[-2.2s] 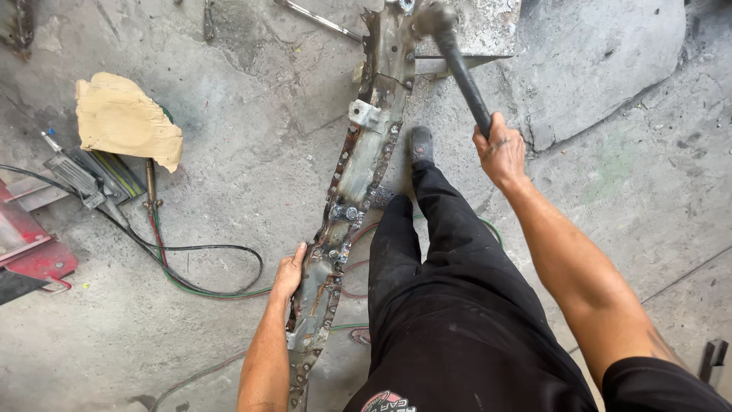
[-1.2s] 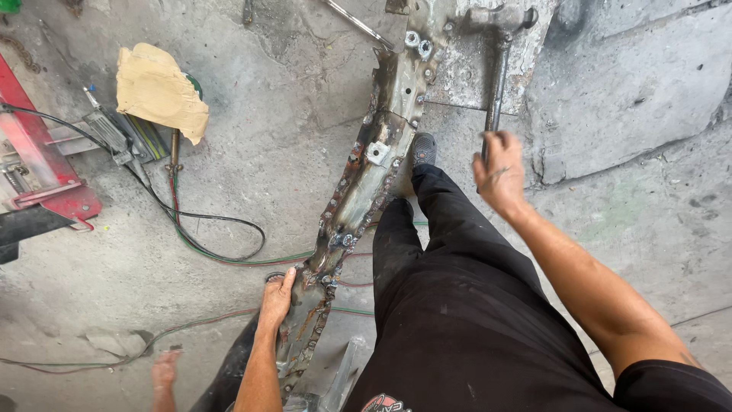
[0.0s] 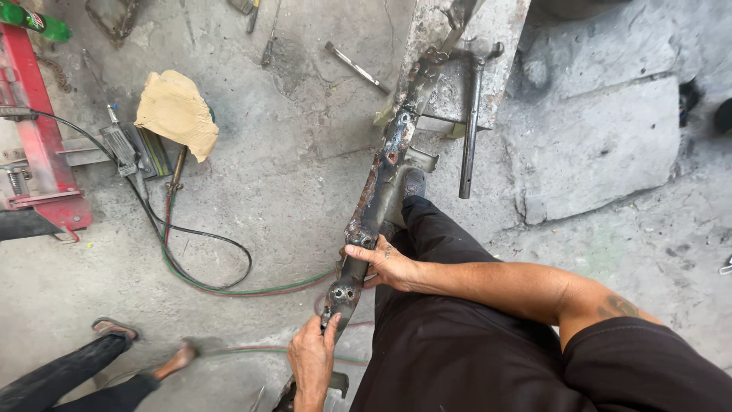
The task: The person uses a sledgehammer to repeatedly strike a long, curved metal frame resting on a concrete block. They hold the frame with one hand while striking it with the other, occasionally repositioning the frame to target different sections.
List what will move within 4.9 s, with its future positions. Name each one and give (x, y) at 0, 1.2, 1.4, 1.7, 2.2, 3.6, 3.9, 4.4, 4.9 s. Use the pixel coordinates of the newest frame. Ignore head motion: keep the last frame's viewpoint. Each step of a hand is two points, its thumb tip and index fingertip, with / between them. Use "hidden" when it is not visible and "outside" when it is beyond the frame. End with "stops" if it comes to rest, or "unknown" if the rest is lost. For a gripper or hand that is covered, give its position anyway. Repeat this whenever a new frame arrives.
metal-handled hammer: (474, 105) (474, 105) (474, 105) (474, 105) (492, 108) (511, 136) (518, 134) (521, 145) (526, 148)
long curved metal frame: (375, 197) (364, 194) (367, 195) (379, 194) (390, 207) (406, 213) (409, 209) (425, 204) (427, 208)
left hand: (338, 316)/(321, 333) (338, 271)/(338, 286) (343, 273)/(337, 293) (353, 277)/(348, 293) (363, 289)/(362, 308) (381, 300)/(372, 309) (377, 308)/(367, 304) (364, 312)/(360, 303) (364, 305)/(358, 294)
right hand: (349, 248)/(358, 238) (367, 256)/(358, 231) (384, 255)/(368, 234) (477, 193)/(478, 189) (498, 157)/(501, 158) (516, 165)/(517, 169) (524, 162)/(526, 166) (525, 172)/(531, 178) (532, 175)/(541, 178)

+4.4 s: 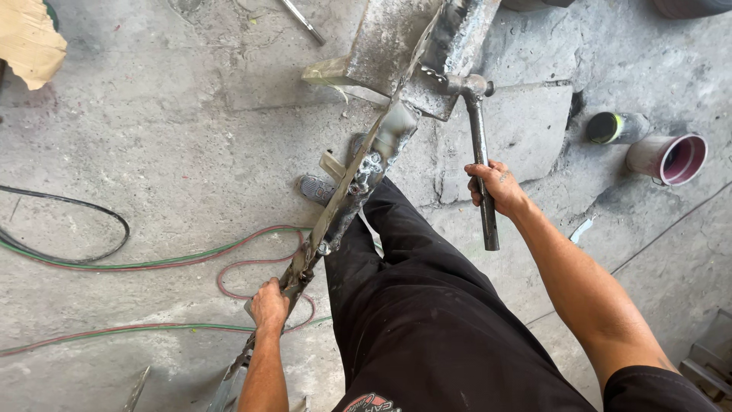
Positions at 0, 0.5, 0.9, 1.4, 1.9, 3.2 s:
metal-handled hammer: (479, 144) (486, 150) (500, 127) (513, 137) (523, 144) (499, 127)
long curved metal frame: (357, 181) (357, 184) (353, 187) (378, 165) (390, 142) (349, 156)
left hand: (282, 297)/(277, 287) (282, 287)/(275, 275) (274, 299)/(267, 285) (279, 252)/(280, 252) (278, 229)/(280, 230) (326, 196)/(303, 176)
right hand: (469, 167)/(472, 173) (477, 173)/(484, 176) (488, 161)/(496, 165) unknown

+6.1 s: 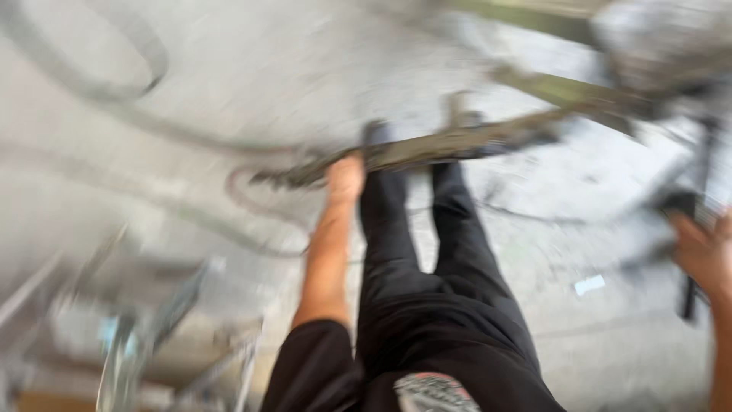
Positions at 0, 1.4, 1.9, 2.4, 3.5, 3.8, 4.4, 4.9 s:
metal-handled hammer: hidden (664, 204) (651, 160) (647, 149) outside (703, 132) outside outside
long curved metal frame: (492, 135) (431, 145) (435, 145) (437, 147) (437, 145) (435, 142) (427, 146) (429, 143)
left hand: (358, 156)/(357, 161) (343, 227)/(338, 197) (355, 231)/(349, 204) (356, 228)/(345, 201) (353, 234)/(344, 219) (353, 236)/(343, 221) (355, 233)/(344, 221) (347, 232)/(338, 219)

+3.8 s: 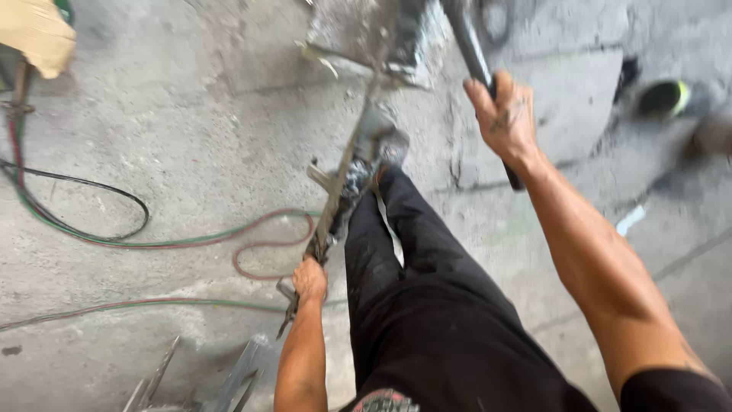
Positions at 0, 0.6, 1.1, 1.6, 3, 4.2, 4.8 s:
metal-handled hammer: (476, 63) (504, 63) (511, 57) (498, 48) (488, 81) (469, 99) (508, 74)
right hand: (473, 89)/(482, 100) (494, 82)/(499, 102) (497, 74)/(504, 98) (485, 75)/(495, 94) (475, 114)/(487, 128) (469, 129)/(481, 142) (493, 101)/(500, 120)

